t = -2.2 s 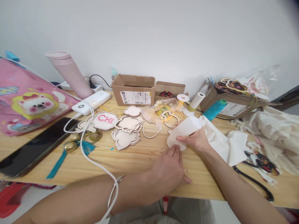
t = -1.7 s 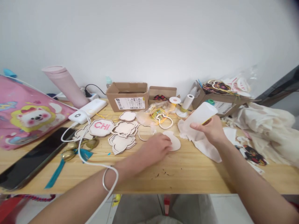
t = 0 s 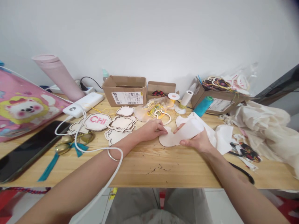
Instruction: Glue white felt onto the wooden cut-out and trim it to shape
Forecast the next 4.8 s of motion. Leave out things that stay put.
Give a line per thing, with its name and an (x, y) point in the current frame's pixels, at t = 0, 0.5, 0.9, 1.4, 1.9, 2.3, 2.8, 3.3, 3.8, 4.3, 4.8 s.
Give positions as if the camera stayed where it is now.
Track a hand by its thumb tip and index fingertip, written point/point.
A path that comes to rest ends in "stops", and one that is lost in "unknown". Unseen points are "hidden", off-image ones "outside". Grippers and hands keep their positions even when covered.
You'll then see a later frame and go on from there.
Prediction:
glue bottle with yellow label: (190, 129) (192, 123) (178, 125) (175, 125) (175, 126) (175, 127) (176, 124) (175, 125) (179, 127) (176, 127) (184, 127)
left hand: (166, 133)/(167, 134) (166, 131)/(167, 133) (160, 131)/(165, 133) stops
right hand: (181, 143)/(180, 131) (180, 134)/(177, 122) (166, 135)/(169, 125) (165, 138)/(167, 125) (167, 137)/(168, 125) (167, 138)/(167, 126) (166, 134)/(168, 124) (168, 137)/(168, 125) (170, 141)/(168, 129) (170, 142)/(168, 129) (178, 139)/(176, 127)

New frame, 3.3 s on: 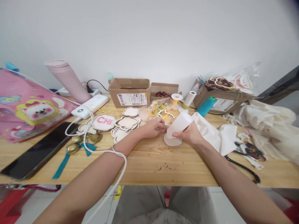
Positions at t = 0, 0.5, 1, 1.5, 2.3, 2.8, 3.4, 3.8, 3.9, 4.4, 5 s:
glue bottle with yellow label: (180, 124) (184, 127) (181, 127) (189, 126) (185, 128) (185, 127) (198, 120) (197, 121) (196, 121) (195, 119) (192, 117)
right hand: (174, 136)/(172, 125) (176, 140)/(173, 129) (176, 141)/(173, 129) (183, 138)/(180, 126) (178, 141)/(176, 129) (179, 141)/(176, 129) (188, 130)/(188, 123) (188, 132)/(187, 125) (188, 132)/(187, 125) (185, 128)/(187, 120) (180, 125)/(184, 119)

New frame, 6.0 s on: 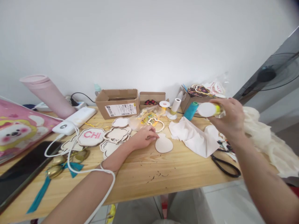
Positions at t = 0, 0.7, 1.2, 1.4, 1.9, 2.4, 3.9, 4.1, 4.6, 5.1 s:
glue bottle with yellow label: (208, 110) (205, 119) (207, 117) stops
white felt sheet: (196, 137) (196, 137) (204, 134) (211, 134) (235, 149) (239, 149) (196, 153) (195, 153) (193, 148) (192, 147)
left hand: (155, 138)/(159, 139) (155, 135)/(159, 135) (178, 127)/(185, 138) (202, 139)/(198, 142) (216, 148)/(212, 161) (211, 140)/(206, 150) (155, 143)/(155, 145) (154, 141)/(155, 144) (155, 137)/(154, 141) (155, 137)/(153, 138)
right hand: (207, 112)/(207, 105) (203, 114)/(201, 117) (200, 134)/(196, 136) (207, 151)/(201, 150) (225, 141)/(217, 141) (227, 164)/(201, 148) (172, 136)/(173, 141) (172, 134)/(174, 140) (171, 131)/(173, 136) (169, 132)/(171, 134)

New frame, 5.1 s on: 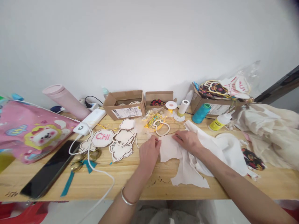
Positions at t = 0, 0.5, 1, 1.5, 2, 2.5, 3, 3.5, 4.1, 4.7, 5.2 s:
white felt sheet: (197, 157) (197, 157) (198, 160) (206, 155) (205, 156) (205, 157) (204, 156) (204, 156) (205, 157) (207, 155) (205, 157)
left hand: (159, 141)/(157, 141) (158, 141)/(156, 139) (164, 148)/(170, 140) (169, 157)/(168, 142) (162, 167)/(163, 153) (164, 167)/(163, 150) (176, 164)/(168, 144) (174, 160)/(168, 144) (178, 162)/(168, 141) (174, 153)/(172, 139) (177, 159)/(170, 138)
right hand: (174, 136)/(177, 138) (174, 136)/(176, 137) (178, 137)/(173, 134) (174, 158)/(172, 143) (174, 158)/(172, 143) (174, 158)/(172, 143) (174, 158)/(172, 143) (172, 155)/(167, 143) (168, 154)/(167, 139) (179, 150)/(172, 139) (171, 166)/(168, 147)

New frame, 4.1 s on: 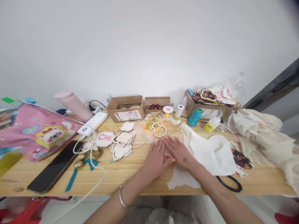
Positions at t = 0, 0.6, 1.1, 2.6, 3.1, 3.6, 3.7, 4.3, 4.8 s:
left hand: (174, 161)/(165, 142) (169, 153)/(168, 141) (172, 159)/(167, 140) (167, 186)/(164, 154) (173, 163)/(166, 142) (170, 164)/(162, 143) (169, 160)/(162, 142) (172, 155)/(169, 141) (165, 166)/(164, 149)
right hand: (165, 154)/(164, 141) (174, 150)/(169, 140) (167, 165)/(165, 148) (164, 156)/(162, 143) (166, 157)/(162, 145) (168, 148)/(164, 139) (171, 144)/(168, 134) (176, 153)/(169, 143) (167, 160)/(163, 145)

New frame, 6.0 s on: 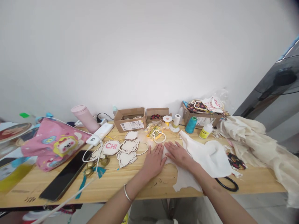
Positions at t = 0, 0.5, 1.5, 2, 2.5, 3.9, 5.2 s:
left hand: (166, 158)/(165, 146) (163, 159)/(165, 150) (163, 171)/(162, 156) (166, 164)/(162, 152) (170, 163)/(165, 148) (169, 168)/(167, 153) (163, 171)/(161, 155)
right hand: (166, 153)/(163, 145) (169, 153)/(166, 145) (169, 166)/(163, 157) (170, 159)/(164, 152) (170, 153)/(164, 146) (174, 163)/(166, 154) (169, 167)/(165, 154)

